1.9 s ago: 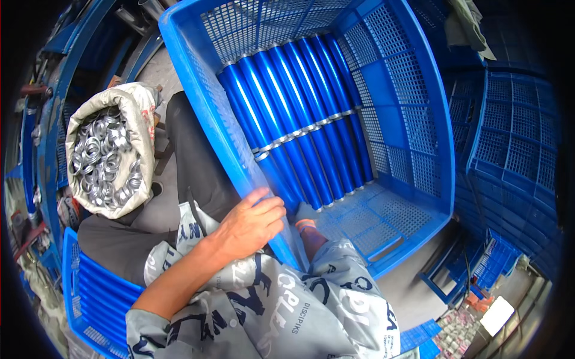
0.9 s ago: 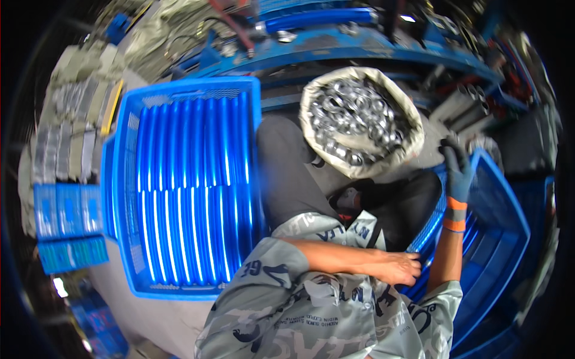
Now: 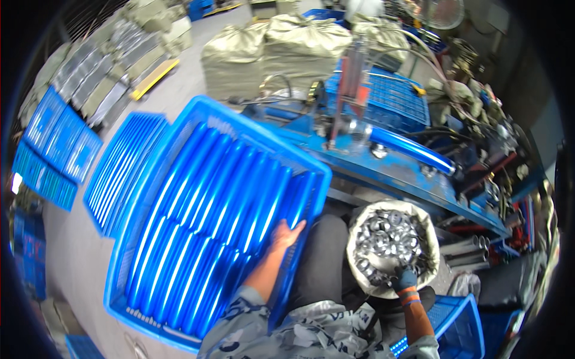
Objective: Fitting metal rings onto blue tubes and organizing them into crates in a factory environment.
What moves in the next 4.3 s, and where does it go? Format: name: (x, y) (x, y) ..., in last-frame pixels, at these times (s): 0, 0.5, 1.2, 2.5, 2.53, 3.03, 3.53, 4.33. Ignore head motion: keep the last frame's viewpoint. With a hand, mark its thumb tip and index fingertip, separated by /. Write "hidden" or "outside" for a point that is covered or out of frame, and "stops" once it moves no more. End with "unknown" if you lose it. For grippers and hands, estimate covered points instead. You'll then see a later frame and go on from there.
blue tube with end rings: (411, 149) (411, 149) (411, 149) (411, 149) (411, 149) (411, 149) (411, 149) (512, 203)
shiny blue tube: (289, 214) (372, 245) (375, 268) (364, 245) (366, 245) (362, 247) (350, 221) (395, 181)
silver metal ring: hidden (415, 266) (416, 273) (286, 210) (287, 210) (277, 209) (273, 206) (325, 149)
silver metal ring: hidden hidden hidden (397, 263) (398, 264) (392, 263) (394, 228) (431, 206)
left hand: (302, 221)/(279, 220) (323, 252)/(331, 229) (321, 262)/(337, 243) (330, 233)/(336, 225) (330, 234)/(337, 226) (333, 239)/(337, 228) (307, 213)/(321, 207) (374, 175)/(371, 172)
right hand: (391, 280)/(395, 271) (421, 275)/(411, 260) (403, 285)/(415, 259) (393, 280)/(412, 252) (395, 281)/(413, 251) (399, 273)/(405, 249) (418, 206)/(419, 189) (458, 239)/(479, 223)

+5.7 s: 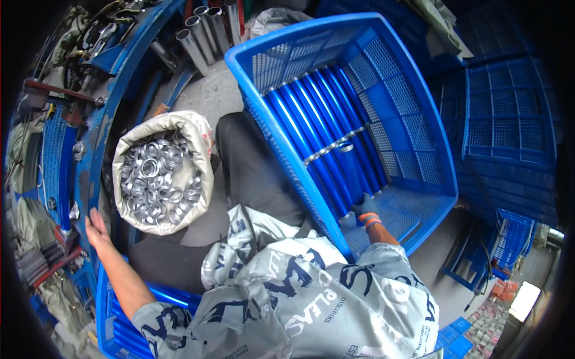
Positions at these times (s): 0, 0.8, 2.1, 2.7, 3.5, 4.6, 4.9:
blue tube with end rings: (356, 175) (348, 161) hidden hidden hidden hidden hidden
shiny blue tube: hidden hidden hidden (147, 301) (131, 262) (121, 287) (132, 273)
silver metal ring: hidden hidden hidden (187, 138) (151, 187) (94, 320) (127, 328)
silver metal ring: hidden hidden hidden hidden (185, 177) (189, 169) (158, 181)
left hand: (86, 215)/(90, 210) (138, 284)/(143, 295) (165, 336)/(165, 348) (167, 301)/(162, 315) (148, 288)/(128, 276) (139, 274)/(129, 268) (133, 287)/(129, 269)
right hand: (353, 204)/(364, 192) (331, 146)/(331, 142) (218, 149)/(214, 144) (189, 116)/(177, 136) (160, 194)/(141, 170) (186, 169)/(189, 171) (169, 171)/(162, 180)

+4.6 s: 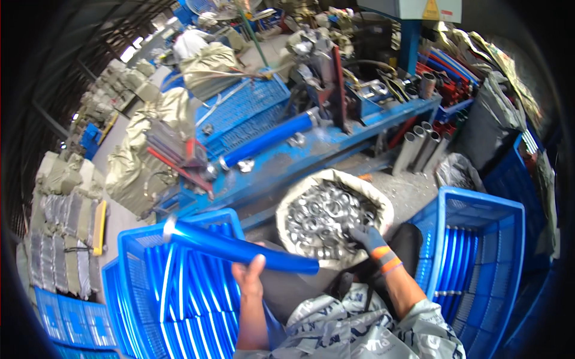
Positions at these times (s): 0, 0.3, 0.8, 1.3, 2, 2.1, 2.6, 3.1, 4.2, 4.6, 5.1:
shiny blue tube: (267, 139) (267, 139) (267, 139) (267, 139) (267, 139) (266, 141) (307, 63) (459, 139) (408, 322) (410, 322) (423, 318)
shiny blue tube: (241, 251) (265, 253) (265, 254) (261, 258) (239, 221) (234, 219) (254, 150) (264, 140) (269, 139) stops
silver metal ring: (223, 163) (223, 163) (223, 163) (223, 163) (223, 163) (224, 164) (292, 119) (446, 51) (414, 292) (417, 293) hidden
silver metal ring: (313, 118) (313, 118) (313, 118) (313, 118) (313, 118) (312, 120) (370, 171) (435, 245) hidden hidden hidden
silver metal ring: (169, 229) (203, 267) (199, 271) (188, 275) (185, 244) (180, 243) (196, 173) (217, 164) hidden hidden hidden
silver metal ring: (350, 233) (346, 226) (339, 232) (332, 234) (287, 192) (283, 187) (307, 124) (309, 118) hidden hidden hidden
left hand: (259, 259)/(250, 245) (240, 258)/(248, 246) (244, 263)/(248, 248) (251, 261)/(257, 248) (231, 240)/(244, 227) (230, 239)/(241, 227) (258, 164)/(261, 163) (264, 139)/(269, 148) (198, 207)/(199, 214) (208, 255)/(199, 257) (211, 261)/(197, 260)
right hand: (350, 232)/(348, 234) (360, 229)/(343, 227) (340, 248)/(339, 215) (338, 243)/(334, 217) (293, 141)/(292, 125) (289, 135)/(283, 120) (338, 120)/(337, 88) (455, 215)/(456, 187) (398, 345)/(410, 341) (401, 348)/(407, 345) (417, 319)/(421, 319)

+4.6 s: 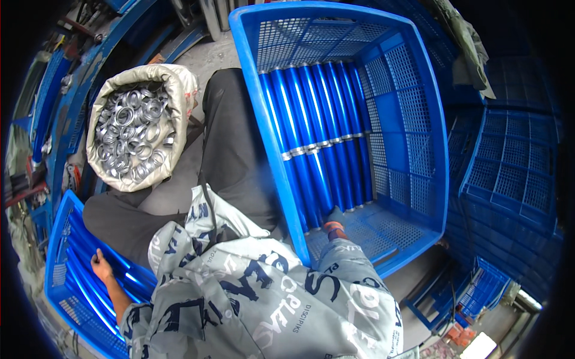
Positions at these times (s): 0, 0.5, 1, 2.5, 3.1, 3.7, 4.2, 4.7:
shiny blue tube: (322, 184) (333, 176) hidden hidden hidden hidden hidden hidden
shiny blue tube: hidden hidden (106, 256) (77, 223) (81, 225) (53, 247) (77, 225) (71, 228)
silver metal ring: hidden hidden hidden (120, 144) (119, 156) hidden (65, 286) (62, 288)
silver metal ring: hidden hidden hidden (197, 139) (195, 142) (182, 119) (162, 137) (146, 143)
left hand: (98, 244)/(97, 252) (104, 246)/(98, 256) (119, 244)/(108, 254) (100, 244)/(82, 213) (105, 242)/(86, 210) (80, 237)/(70, 224) (81, 240)/(82, 221) (78, 242)/(78, 224)
right hand: (329, 215)/(335, 209) (326, 179)/(333, 177) (182, 131)/(172, 115) (123, 170)/(115, 124) (127, 179)/(112, 137) (158, 121)/(158, 126) (132, 165)/(120, 134) (113, 170)/(105, 142)

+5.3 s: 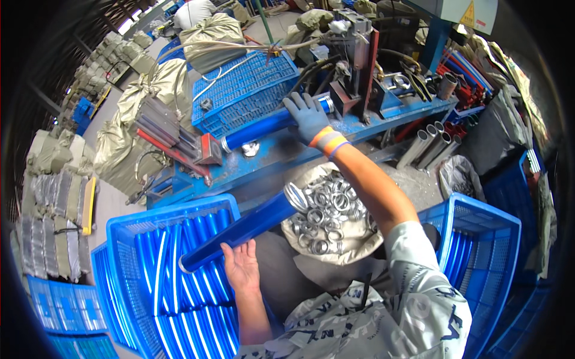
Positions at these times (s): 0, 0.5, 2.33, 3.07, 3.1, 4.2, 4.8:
shiny blue tube: (274, 124) (281, 56) (440, 310) hidden hidden hidden hidden
shiny blue tube: (241, 232) (278, 142) (277, 121) stops
silver metal ring: (225, 144) (179, 29) hidden hidden hidden hidden hidden
silver metal ring: (184, 264) (207, 167) hidden (225, 145) stops
silver metal ring: (296, 197) (347, 118) hidden (329, 103) stops
silver metal ring: hidden hidden hidden hidden hidden (364, 224) (368, 244)
left hand: (220, 247)/(230, 231) (268, 145)/(267, 142) (201, 251)/(182, 248) (247, 266)/(227, 262) (246, 264)/(226, 261) (274, 270)/(275, 246) (268, 274)/(272, 248)
right hand: (291, 123)/(289, 101) (357, 111)/(359, 73) (449, 283)/(449, 281) (360, 193)/(368, 188) (361, 194)/(369, 188) (379, 229)/(367, 210) (365, 259)/(365, 210)

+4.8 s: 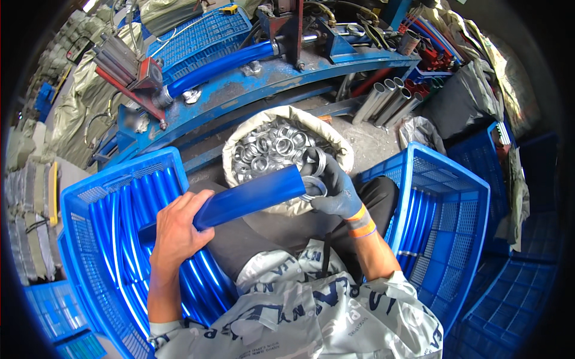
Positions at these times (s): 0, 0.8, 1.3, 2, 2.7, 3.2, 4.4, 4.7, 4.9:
shiny blue tube: (220, 66) (220, 66) (220, 66) (220, 66) (220, 69) outside (399, 287) (385, 281) (377, 278)
shiny blue tube: (235, 202) (235, 211) (185, 193) (208, 207) (184, 184) (207, 108) (220, 64) stops
silver metal ring: (166, 93) (166, 93) (166, 93) (166, 93) (168, 94) hidden (407, 265) (393, 255) (383, 250)
silver metal ring: (314, 188) (301, 188) (155, 124) (127, 232) (130, 224) (139, 140) hidden hidden hidden
silver metal ring: (314, 162) (312, 165) (312, 166) (291, 179) (251, 154) (290, 93) hidden hidden hidden
left hand: (206, 224)/(207, 193) (211, 232)/(213, 200) (211, 225)/(199, 198) (195, 212)/(194, 198) (170, 201)/(181, 186) (202, 116)/(202, 111) (171, 94)/(173, 98) (143, 136)/(142, 139) (142, 181)/(134, 179)
right hand: (311, 204)/(309, 151) (308, 203)/(303, 170) (328, 175)/(311, 167) (294, 193)/(289, 162) (239, 77)/(236, 58) (272, 28)/outside (386, 306)/(394, 306) (379, 300)/(385, 298) (365, 301)/(375, 298)

